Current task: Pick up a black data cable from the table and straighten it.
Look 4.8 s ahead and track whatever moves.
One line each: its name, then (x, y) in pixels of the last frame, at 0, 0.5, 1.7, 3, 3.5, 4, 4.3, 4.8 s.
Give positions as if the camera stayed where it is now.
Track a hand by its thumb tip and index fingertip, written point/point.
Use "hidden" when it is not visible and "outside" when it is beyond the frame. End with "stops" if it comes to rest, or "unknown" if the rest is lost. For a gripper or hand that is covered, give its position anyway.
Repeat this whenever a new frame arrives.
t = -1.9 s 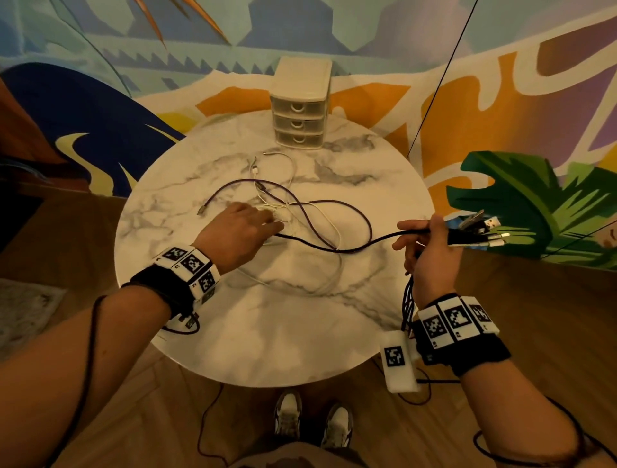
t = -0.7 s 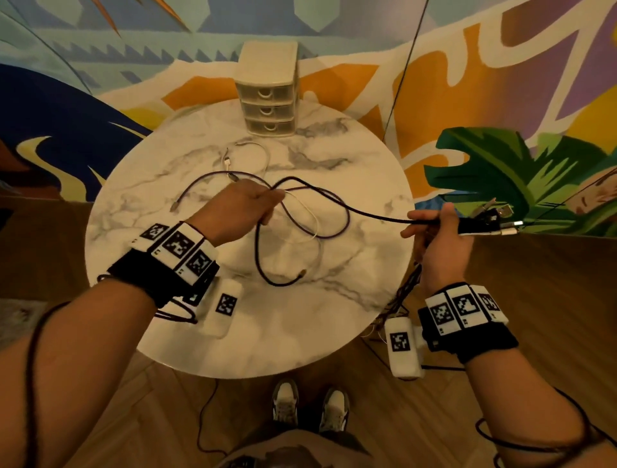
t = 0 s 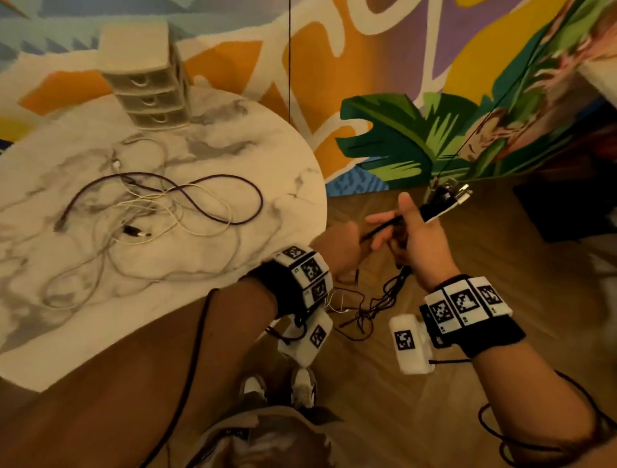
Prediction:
bundle of data cables: (431, 209) (449, 184) (382, 200) (362, 190) (349, 160) (364, 194) (363, 195) (362, 207)
left hand: (384, 240)/(372, 238) (419, 227)/(423, 204) (383, 197)/(360, 218) (363, 197)/(354, 202) (356, 176)/(351, 197) (341, 233)/(345, 217) (354, 179)/(339, 176) (375, 204)/(367, 191)
right hand: (406, 193)/(370, 221) (413, 166)/(383, 186) (360, 221)/(359, 223) (354, 215)/(346, 216) (362, 258)/(354, 237) (328, 193)/(306, 220) (335, 192)/(323, 213) (319, 227)/(309, 226)

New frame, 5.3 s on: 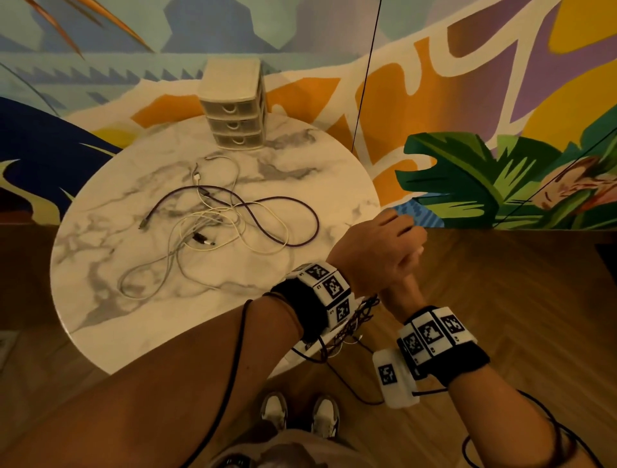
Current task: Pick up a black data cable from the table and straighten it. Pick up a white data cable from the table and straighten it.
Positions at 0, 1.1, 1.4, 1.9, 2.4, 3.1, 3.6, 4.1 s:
bundle of data cables: (364, 309) (349, 270) (342, 267) (344, 269) (347, 241) (317, 247) (330, 236) (333, 246)
white data cable: (228, 221) (228, 221) (228, 231) (240, 237) (258, 262) (288, 226) (301, 262) (285, 315)
left hand: (415, 249)/(413, 244) (214, 265)/(211, 241) (232, 278)/(229, 272) (273, 269)/(273, 269) (233, 260)/(232, 262) (273, 189)/(290, 207) (295, 271)/(289, 282) (241, 288)/(238, 265)
right hand: (368, 263)/(358, 257) (325, 273)/(302, 280) (318, 271)/(297, 282) (320, 273)/(300, 285) (323, 242)/(320, 255) (287, 250)/(284, 259) (306, 236)/(291, 261) (316, 255)/(318, 270)

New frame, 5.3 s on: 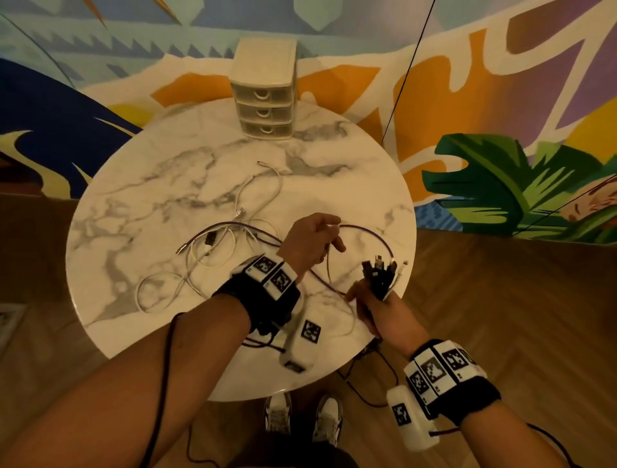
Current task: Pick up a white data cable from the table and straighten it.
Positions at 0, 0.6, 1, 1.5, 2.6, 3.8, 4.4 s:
bundle of data cables: (380, 280) (382, 251) (389, 253) (451, 259) (463, 233) (455, 231) (559, 285)
white data cable: (330, 265) (348, 286) (349, 249) (313, 345) (324, 196) (314, 228) (414, 343)
left hand: (334, 229)/(338, 224) (359, 236)/(355, 246) (362, 236)/(375, 230) (291, 356)/(294, 329) (267, 171)/(256, 194) (201, 189)/(203, 210) (344, 416)/(338, 410)
right hand: (357, 280)/(348, 302) (356, 247)/(349, 265) (359, 247)/(352, 268) (416, 236)/(417, 276) (446, 207)/(411, 216) (436, 206)/(394, 215) (524, 262)/(477, 283)

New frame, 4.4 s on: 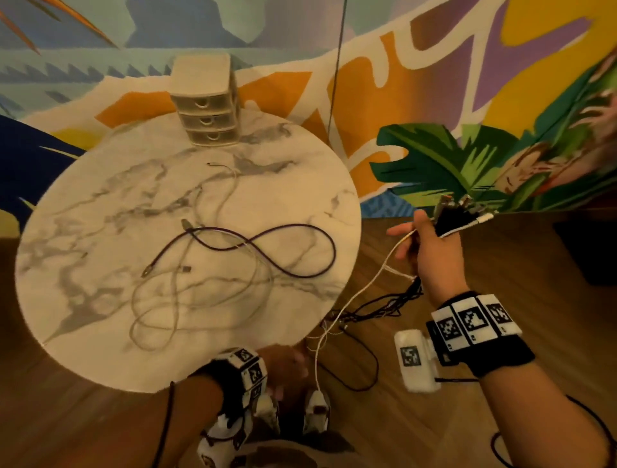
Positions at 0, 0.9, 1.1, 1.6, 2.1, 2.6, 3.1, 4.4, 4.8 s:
bundle of data cables: (449, 221) (537, 253) (549, 225) (479, 187) (486, 170) (483, 137) (460, 136) (439, 201) (396, 216)
white data cable: (355, 297) (555, 260) (545, 237) (505, 193) (410, 262) (423, 263) (486, 155) (459, 219) hidden
left hand: (307, 379)/(304, 378) (430, 295)/(435, 278) (492, 274)/(489, 272) (486, 210)/(462, 223) (481, 181)/(463, 201) (479, 157)/(457, 179) (474, 152)/(459, 170) (451, 212)/(428, 232) (387, 244)/(370, 244)
right hand: (423, 208)/(392, 232) (504, 228)/(454, 250) (501, 199)/(467, 224) (383, 264)/(387, 271) (387, 277)/(401, 258) (390, 299)/(399, 289) (401, 285)/(413, 300) (410, 246)/(399, 235) (364, 216)/(345, 242)

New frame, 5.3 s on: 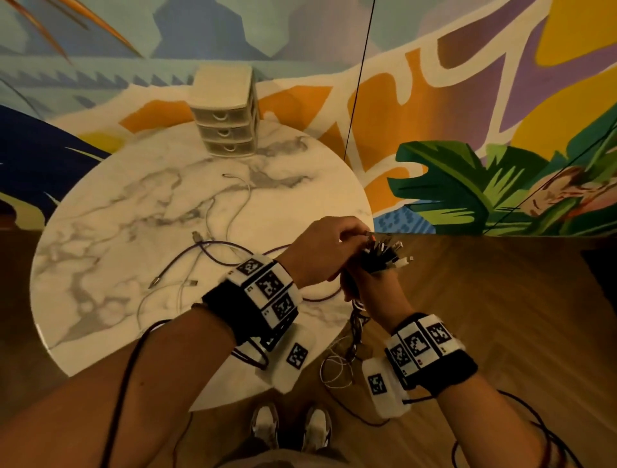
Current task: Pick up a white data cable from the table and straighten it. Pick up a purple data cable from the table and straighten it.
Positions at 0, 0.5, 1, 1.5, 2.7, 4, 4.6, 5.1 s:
bundle of data cables: (376, 260) (376, 273) (350, 268) (331, 264) (283, 239) (357, 228) (310, 218) (339, 200)
purple data cable: (224, 247) (224, 247) (224, 247) (252, 256) (229, 224) (231, 271) (234, 196) (230, 230)
left hand: (362, 234)/(371, 238) (395, 276)/(395, 244) (339, 249)/(337, 228) (215, 275)/(223, 261) (237, 214)/(234, 208) (243, 275)/(243, 281) (242, 195)/(229, 208) (198, 252)/(205, 250)
right hand: (347, 251)/(335, 276) (337, 287)/(327, 276) (320, 267)/(306, 294) (306, 263)/(287, 286) (257, 242)/(247, 254) (328, 206)/(323, 255) (275, 208)/(255, 249) (305, 186)/(282, 187)

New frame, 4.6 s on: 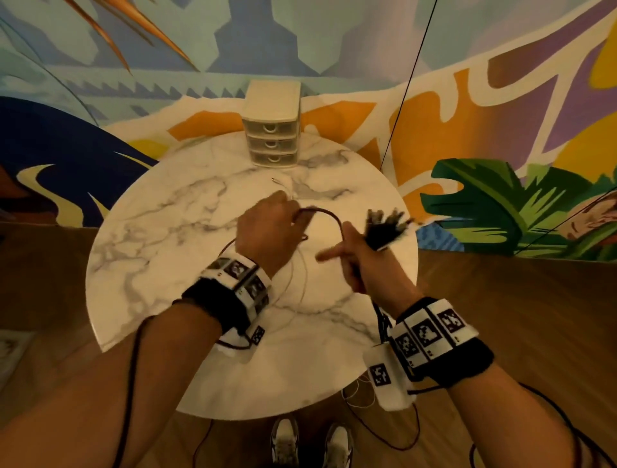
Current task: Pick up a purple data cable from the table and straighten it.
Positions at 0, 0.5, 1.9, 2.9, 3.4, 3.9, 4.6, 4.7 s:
bundle of data cables: (382, 234) (414, 217) (384, 239) (523, 284) outside (583, 273) (527, 307) (525, 315)
purple data cable: (323, 210) (304, 242) (341, 233) (470, 265) (553, 359) hidden hidden hidden
left hand: (309, 207)/(293, 219) (252, 260)/(257, 258) (345, 261)/(335, 255) (463, 312)/(469, 312) (545, 374)/(548, 334) (595, 304)/(574, 326) (548, 321)/(521, 313) (539, 326)/(508, 324)
right hand: (347, 222)/(324, 262) (377, 202)/(355, 202) (351, 234)/(342, 259) (486, 267)/(460, 283) (566, 286)/(531, 279) (463, 339)/(479, 353) (505, 340)/(507, 344) (512, 328)/(518, 343)

